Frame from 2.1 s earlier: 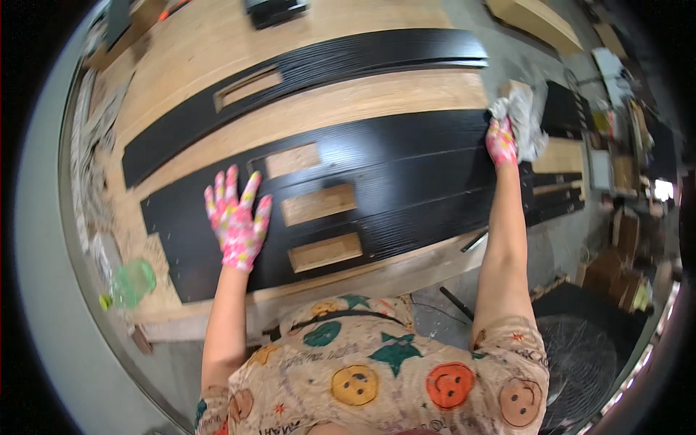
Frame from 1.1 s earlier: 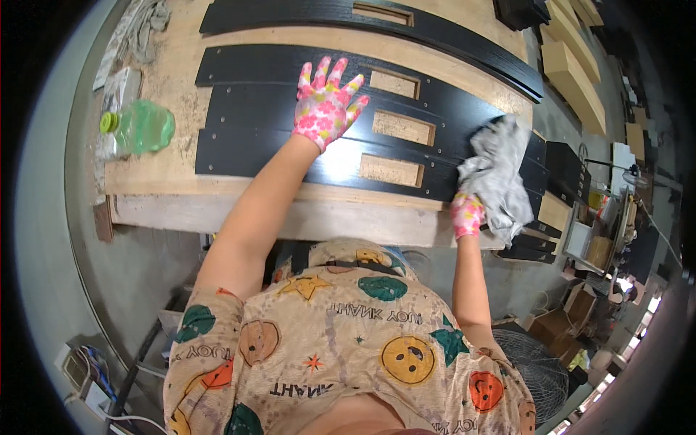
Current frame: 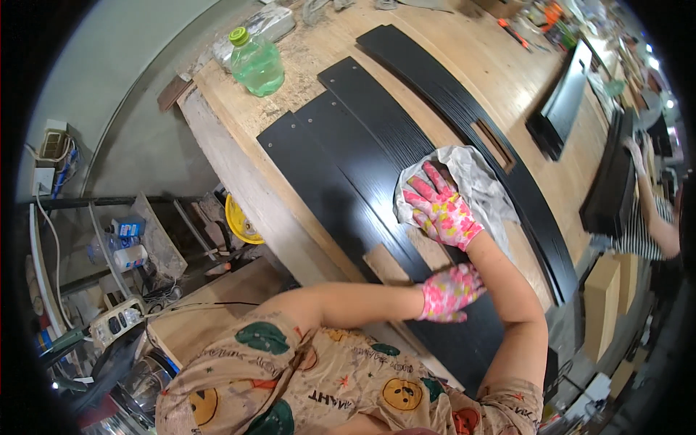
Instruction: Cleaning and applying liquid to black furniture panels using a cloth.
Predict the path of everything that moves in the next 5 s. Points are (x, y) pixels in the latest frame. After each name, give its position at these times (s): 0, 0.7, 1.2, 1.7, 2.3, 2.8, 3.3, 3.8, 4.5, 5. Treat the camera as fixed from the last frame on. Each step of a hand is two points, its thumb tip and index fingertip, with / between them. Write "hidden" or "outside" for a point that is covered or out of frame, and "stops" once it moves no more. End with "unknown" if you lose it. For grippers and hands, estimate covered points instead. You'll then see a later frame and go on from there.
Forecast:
light grey cloth: (465, 187) (448, 171) (424, 153) (420, 147) (403, 131) (394, 169) (372, 161) (356, 164) (364, 193) (407, 174)
left hand: (464, 316)/(484, 281) (459, 312)/(476, 287) (473, 304)/(491, 265) (471, 290)/(486, 254) (466, 271)/(470, 259) (482, 280)/(490, 267) (485, 280)/(493, 267) (485, 285)/(495, 271) (433, 309)/(447, 280) (429, 302)/(440, 283)
right hand: (415, 212)/(402, 191) (423, 200)/(419, 166) (417, 179)/(402, 157) (405, 181)/(395, 153) (374, 168)/(367, 132) (373, 225)/(362, 184) (356, 230)/(339, 194) (346, 235)/(327, 206) (331, 245)/(323, 211) (369, 218)/(368, 192)

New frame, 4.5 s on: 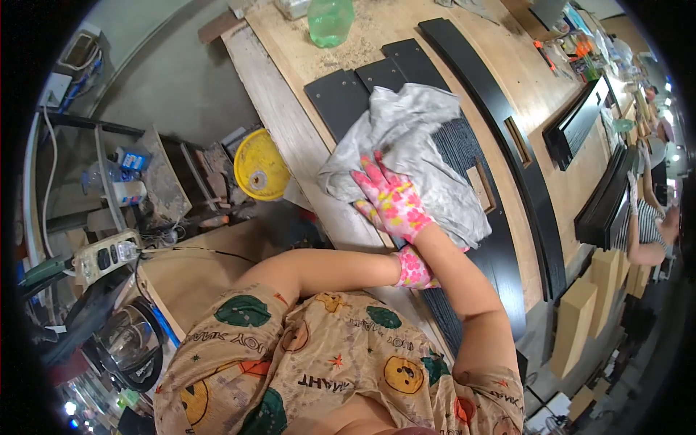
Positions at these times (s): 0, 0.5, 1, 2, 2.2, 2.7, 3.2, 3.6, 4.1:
light grey cloth: (408, 158) (447, 150) (508, 167) (491, 167) (490, 167) (489, 166) (461, 123) (457, 108) (432, 97)
green plastic bottle: (331, 20) (331, 20) (331, 20) (350, 34) (342, 31) (332, 22) (337, 19) stops
left hand: (445, 281)/(460, 256) (442, 274)/(453, 258) (340, 112)/(336, 94) (333, 39)/(346, 32) (326, 36)/(337, 30) (335, 21)/(314, 9) (445, 225)/(450, 206) (447, 232)/(451, 214) (452, 233)/(456, 214)
right hand: (365, 201)/(364, 167) (405, 183)/(409, 159) (536, 163)/(546, 152) (473, 152)/(476, 137) (472, 151)/(475, 137) (472, 148)/(476, 134) (423, 134)/(420, 123) (410, 116)/(409, 108) (392, 97)/(389, 90)

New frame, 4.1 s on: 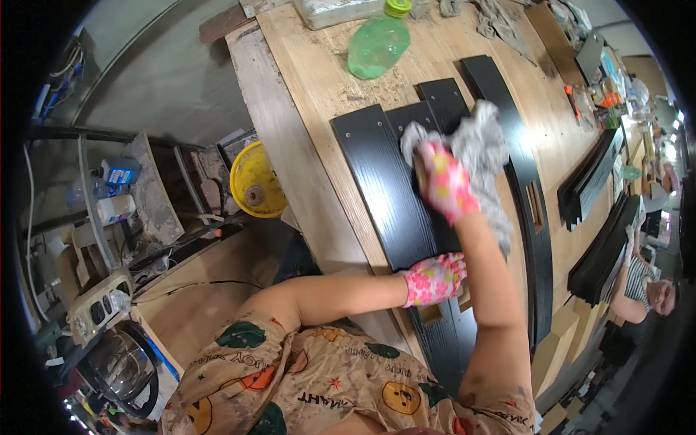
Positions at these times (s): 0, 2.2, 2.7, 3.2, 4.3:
light grey cloth: (470, 158) (463, 152) (478, 289) (458, 376) (442, 394)
left hand: (457, 294)/(464, 273) (450, 292)/(472, 272) (485, 226)/(490, 213) (488, 209)/(500, 195) (485, 203)/(497, 189)
right hand: (426, 147)/(425, 138) (439, 99)/(446, 95) (492, 259)/(498, 250) (478, 359)/(480, 359) (458, 380)/(455, 379)

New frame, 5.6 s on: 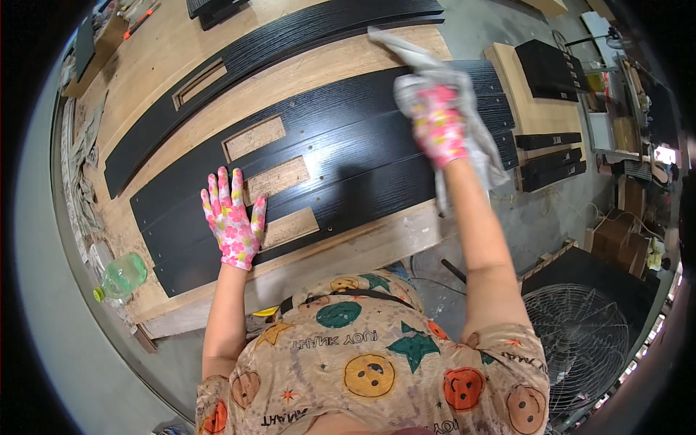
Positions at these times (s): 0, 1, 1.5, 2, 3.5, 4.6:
light grey cloth: (451, 114) (452, 113) (467, 103) (480, 107) (487, 149) (381, 105)
green plastic bottle: (123, 277) (123, 277) (123, 277) (123, 277) (123, 277) (124, 259)
left hand: (259, 196)/(237, 169) (262, 197)/(239, 168) (264, 197)/(242, 169) (266, 194)/(243, 165) (265, 191)/(242, 165) (121, 247)/(113, 253)
right hand: (416, 108)/(420, 93) (396, 76)/(415, 53) (452, 54)/(470, 52) (435, 99)/(440, 86) (470, 126)/(473, 124) (408, 61)/(395, 36)

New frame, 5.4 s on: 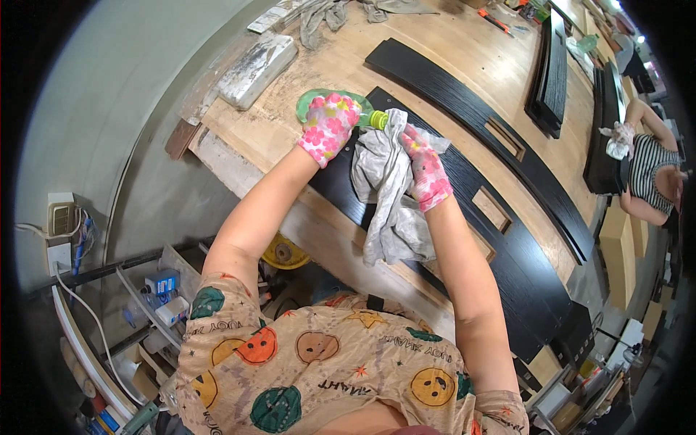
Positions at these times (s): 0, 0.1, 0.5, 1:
light grey cloth: (389, 183) (386, 183) (386, 184) (417, 193)
left hand: (345, 124)/(350, 112) (341, 124)/(346, 115) (341, 121)/(346, 114) (341, 105)/(334, 96)
right hand: (397, 139)/(394, 121) (398, 132)/(391, 121) (398, 134)/(393, 122) (456, 182)/(446, 160)

